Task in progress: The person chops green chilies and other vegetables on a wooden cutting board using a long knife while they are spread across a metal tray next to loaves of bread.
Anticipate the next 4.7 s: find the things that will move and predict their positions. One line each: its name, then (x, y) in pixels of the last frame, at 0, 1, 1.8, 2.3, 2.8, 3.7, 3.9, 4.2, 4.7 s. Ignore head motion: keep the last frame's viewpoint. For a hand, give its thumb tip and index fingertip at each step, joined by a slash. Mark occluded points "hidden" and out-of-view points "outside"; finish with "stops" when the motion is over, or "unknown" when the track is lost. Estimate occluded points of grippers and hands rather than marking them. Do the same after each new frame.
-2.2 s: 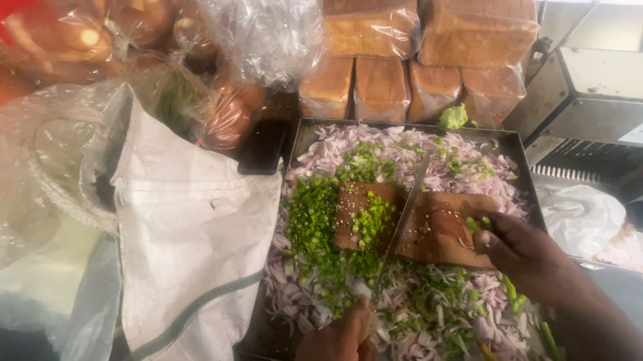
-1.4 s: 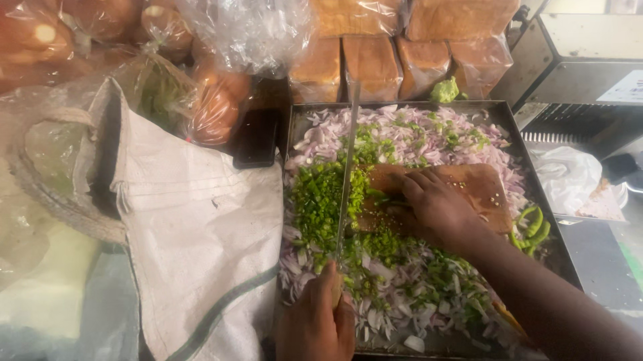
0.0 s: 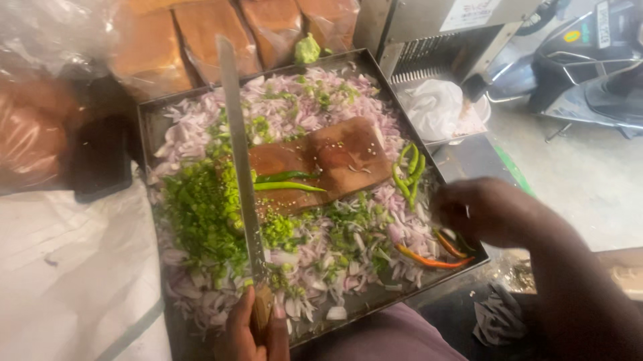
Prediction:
long knife with wooden handle: (244, 186) (206, 165) (243, 186) (243, 179) (246, 177) (254, 172) (248, 175) (261, 172) (252, 168)
small bunch of green chilies: (285, 183) (261, 178) (263, 183) (261, 182) (263, 184) (270, 184) (268, 185) (272, 184) hidden
left hand: (281, 308)/(257, 288) (262, 287)/(234, 271) (270, 273)/(245, 230) (268, 272)/(243, 220) (269, 260)/(241, 209) (279, 253)/(255, 207) (274, 254)/(249, 205) (281, 259)/(255, 214) (276, 241)/(251, 196)
right hand: (431, 215)/(428, 207) (268, 187)/(264, 168) (272, 190)/(272, 179) (276, 189)/(272, 176) (278, 190)/(274, 179) (278, 191)/(271, 180) (280, 191)/(274, 178) (281, 188)/(278, 178) (287, 190)/(277, 179)

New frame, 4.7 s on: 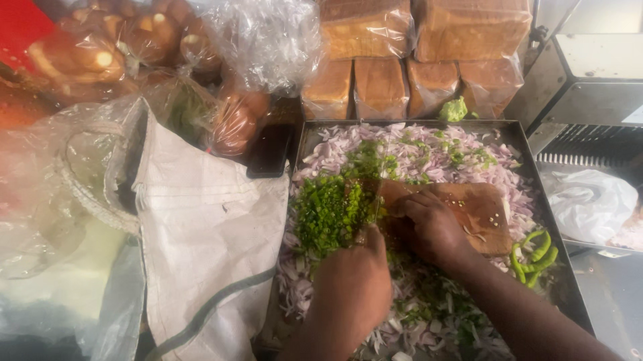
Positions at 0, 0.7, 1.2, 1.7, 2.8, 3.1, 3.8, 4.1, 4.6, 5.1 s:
long knife with wooden handle: (379, 196) (388, 193) (390, 199) (394, 199) (398, 194) (399, 190) (393, 182) stops
left hand: (377, 264)/(370, 217) (386, 271)/(378, 225) (383, 276)/(375, 233) (387, 273)/(381, 227) (388, 270)/(383, 221) (388, 267)/(382, 222) (390, 252)/(382, 204) (388, 253)/(381, 205) (393, 254)/(382, 211) (389, 256)/(381, 211)

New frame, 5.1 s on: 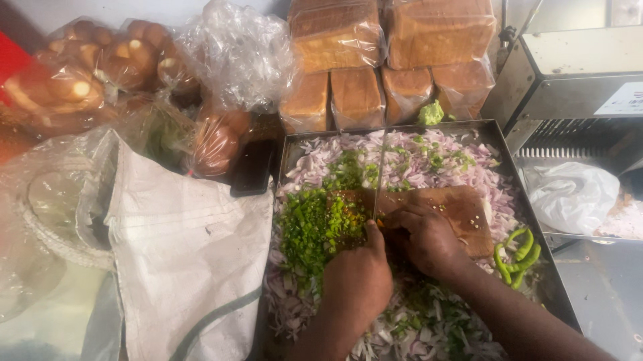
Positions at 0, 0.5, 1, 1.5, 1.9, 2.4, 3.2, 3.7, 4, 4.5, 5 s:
long knife with wooden handle: (377, 193) (372, 202) (365, 203) (370, 202) (372, 200) (374, 205) (373, 200) (375, 192) (375, 192) (375, 192) (371, 200)
left hand: (375, 272)/(365, 225) (369, 283)/(362, 235) (360, 276)/(351, 229) (366, 277)/(359, 228) (367, 274)/(361, 230) (365, 290)/(362, 234) (368, 275)/(361, 229) (375, 266)/(364, 219) (371, 265)/(361, 219) (378, 276)/(367, 229) (366, 268)/(360, 227)

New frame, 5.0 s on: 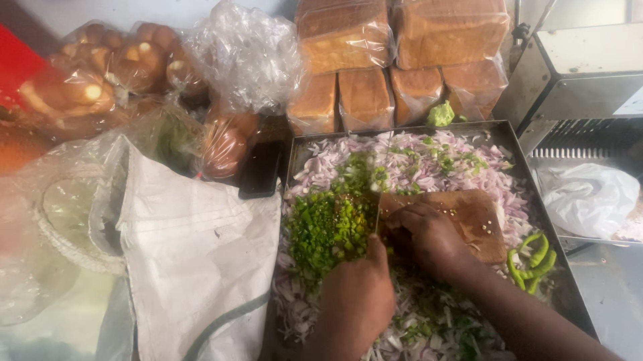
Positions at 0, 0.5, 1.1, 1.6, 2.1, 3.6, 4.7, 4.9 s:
long knife with wooden handle: (379, 204) (374, 207) (382, 204) (382, 208) (386, 198) (390, 205) (396, 205) (400, 198)
left hand: (374, 272)/(367, 231) (372, 284)/(365, 234) (376, 287)/(370, 237) (378, 284)/(369, 236) (381, 270)/(373, 223) (381, 286)/(372, 240) (385, 292)/(381, 239) (395, 275)/(386, 230)
right hand: (395, 235)/(392, 223) (399, 237)/(393, 223) (397, 236)/(394, 226) (396, 236)/(397, 223) (407, 233)/(402, 223) (403, 235)/(404, 222) (411, 231)/(417, 225) (408, 231)/(417, 224)

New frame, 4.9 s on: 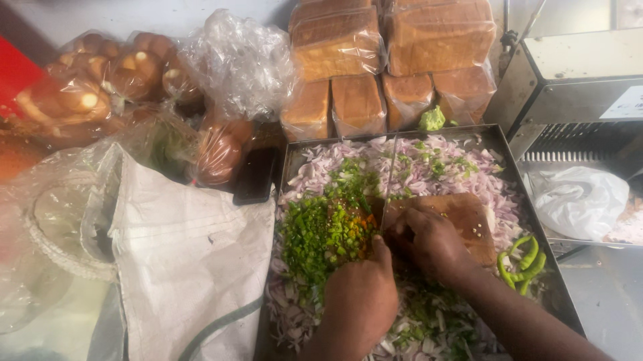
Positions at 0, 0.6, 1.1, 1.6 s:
long knife with wooden handle: (386, 204) (385, 207) (390, 202) (361, 222)
left hand: (381, 280)/(373, 235) (375, 283)/(368, 234) (382, 288)/(373, 241) (359, 299)/(347, 266)
right hand: (395, 236)/(404, 229) (405, 239)/(403, 228) (402, 238)/(403, 228) (386, 200)/(369, 186)

